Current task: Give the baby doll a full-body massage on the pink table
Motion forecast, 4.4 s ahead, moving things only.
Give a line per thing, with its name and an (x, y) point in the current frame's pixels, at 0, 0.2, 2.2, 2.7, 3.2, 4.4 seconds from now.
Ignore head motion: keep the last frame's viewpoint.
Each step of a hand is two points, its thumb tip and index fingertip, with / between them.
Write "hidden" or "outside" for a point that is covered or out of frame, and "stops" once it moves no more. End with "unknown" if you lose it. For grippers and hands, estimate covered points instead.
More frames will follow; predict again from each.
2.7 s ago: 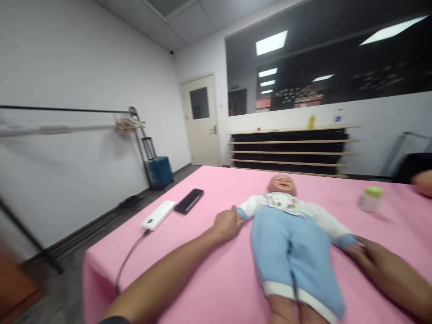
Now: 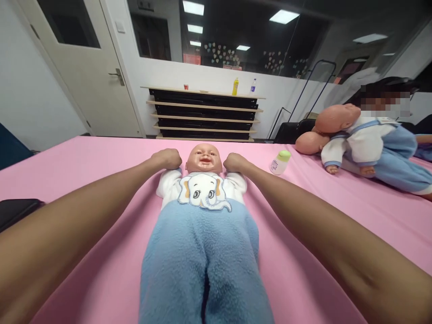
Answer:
right hand: (227, 169)/(228, 168) (227, 168)/(228, 168) (288, 202)/(283, 202) stops

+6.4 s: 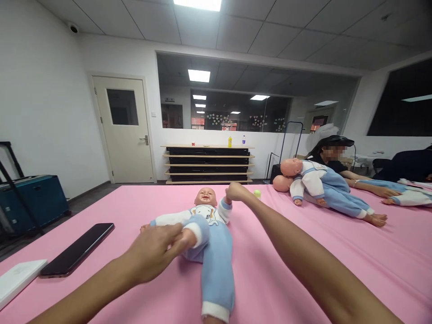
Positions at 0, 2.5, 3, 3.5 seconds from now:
left hand: (187, 236)/(178, 247) (161, 269)/(147, 284) (189, 244)/(176, 259) (146, 312)/outside
right hand: (227, 201)/(229, 199) (242, 195)/(244, 200) unknown

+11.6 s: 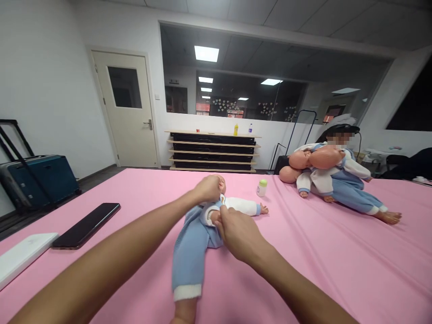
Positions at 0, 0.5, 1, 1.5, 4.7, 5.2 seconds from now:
baby doll in blue and white elephant outfit: (203, 229) (212, 224) (209, 221) (213, 222) (201, 223) (209, 225)
left hand: (218, 194)/(217, 193) (177, 180)/(173, 184) (189, 173)/(184, 177) (186, 172)/(181, 176) (216, 186)/(214, 184) (184, 179)/(181, 182)
right hand: (222, 217)/(225, 221) (273, 299)/(279, 305) (260, 255)/(266, 263) (257, 272)/(263, 278) (221, 225)/(222, 228) unknown

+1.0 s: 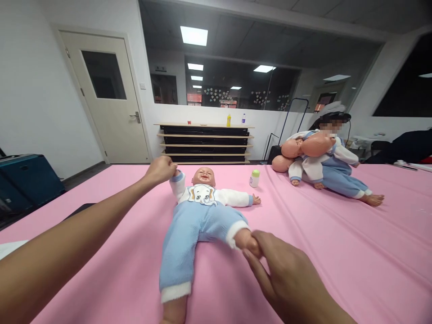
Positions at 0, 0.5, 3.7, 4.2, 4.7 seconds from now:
baby doll in blue and white elephant outfit: (199, 216) (203, 217) (191, 218) (201, 219) (202, 215)
left hand: (177, 167)/(173, 171) (174, 166)/(170, 170) (207, 180)/(204, 177) (174, 174)/(170, 177) (184, 168)/(181, 170)
right hand: (251, 250)/(256, 256) (248, 267)/(253, 272) (210, 221)/(212, 224) unknown

